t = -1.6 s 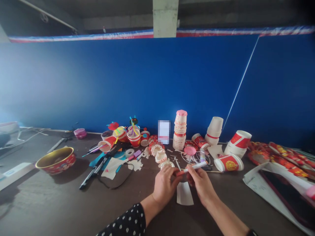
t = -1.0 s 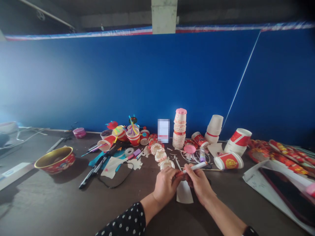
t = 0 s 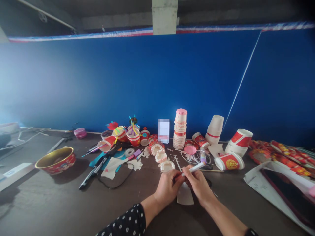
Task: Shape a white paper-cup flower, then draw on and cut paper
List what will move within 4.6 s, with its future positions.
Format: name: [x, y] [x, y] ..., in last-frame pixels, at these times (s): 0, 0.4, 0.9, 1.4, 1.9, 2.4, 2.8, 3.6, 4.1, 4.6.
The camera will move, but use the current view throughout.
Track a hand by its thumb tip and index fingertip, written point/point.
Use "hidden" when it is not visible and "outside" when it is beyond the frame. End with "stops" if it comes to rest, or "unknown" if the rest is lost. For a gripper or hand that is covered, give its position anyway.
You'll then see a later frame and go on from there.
white marker pen: [194, 168] [195, 169] [196, 170] [196, 170] [196, 169] [202, 166] [201, 168] [195, 182] [185, 198] [189, 199]
left hand: [184, 177]/[184, 179] [183, 177]/[183, 178] [185, 179]/[183, 177] [185, 176]/[184, 183] [187, 176]/[183, 188] [178, 174]/[180, 171] [179, 188]/[179, 179] [182, 195]/[177, 193] [179, 193]/[175, 188] [181, 196]/[176, 186]
right hand: [183, 168]/[188, 178] [185, 166]/[190, 176] [185, 166]/[190, 176] [186, 166]/[189, 175] [186, 167]/[190, 175] [193, 160]/[196, 170] [195, 161]/[192, 166] [187, 175]/[183, 172] [186, 190]/[176, 187] [189, 191]/[180, 185]

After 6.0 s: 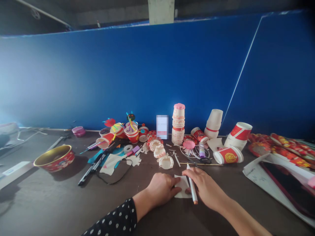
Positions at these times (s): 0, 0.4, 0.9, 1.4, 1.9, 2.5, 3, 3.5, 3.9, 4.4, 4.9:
white marker pen: [192, 185] [192, 186] [194, 184] [195, 172] [194, 171] [193, 172] stops
left hand: [180, 189]/[180, 181] [180, 189]/[179, 179] [181, 191]/[177, 187] [181, 192]/[178, 191] [181, 194]/[179, 188] [181, 193]/[178, 190] stops
right hand: [190, 186]/[182, 178] [190, 186]/[183, 181] [189, 186]/[186, 180] [187, 166]/[182, 171] [185, 170]/[187, 175] [183, 171]/[186, 176] [183, 172]/[185, 177] [183, 172]/[185, 177] [183, 173]/[185, 178] stops

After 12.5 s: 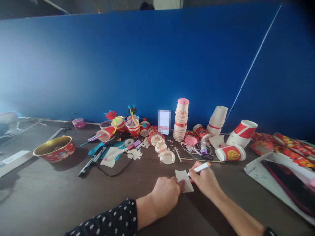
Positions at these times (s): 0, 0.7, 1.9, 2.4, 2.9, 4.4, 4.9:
white marker pen: [199, 168] [200, 169] [197, 176] [195, 174] stops
left hand: [183, 188]/[181, 186] [183, 188]/[181, 186] [179, 204]/[180, 193] [181, 202]/[181, 192] [180, 205]/[182, 192] stops
right hand: [191, 169]/[193, 174] [191, 169]/[194, 173] [190, 174]/[191, 179] [188, 173]/[189, 177] stops

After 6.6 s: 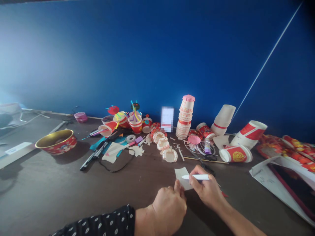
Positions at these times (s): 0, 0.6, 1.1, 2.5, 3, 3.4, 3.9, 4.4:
white marker pen: [197, 177] [198, 178] [203, 175] [203, 177] [202, 179] [204, 175] [207, 174] [200, 174]
right hand: [190, 175]/[192, 181] [191, 176]/[194, 182] [195, 172]/[197, 178] [195, 174]/[198, 181] [195, 176]/[197, 183] [196, 172]/[197, 177] [198, 172]/[199, 174] [193, 173]/[194, 176]

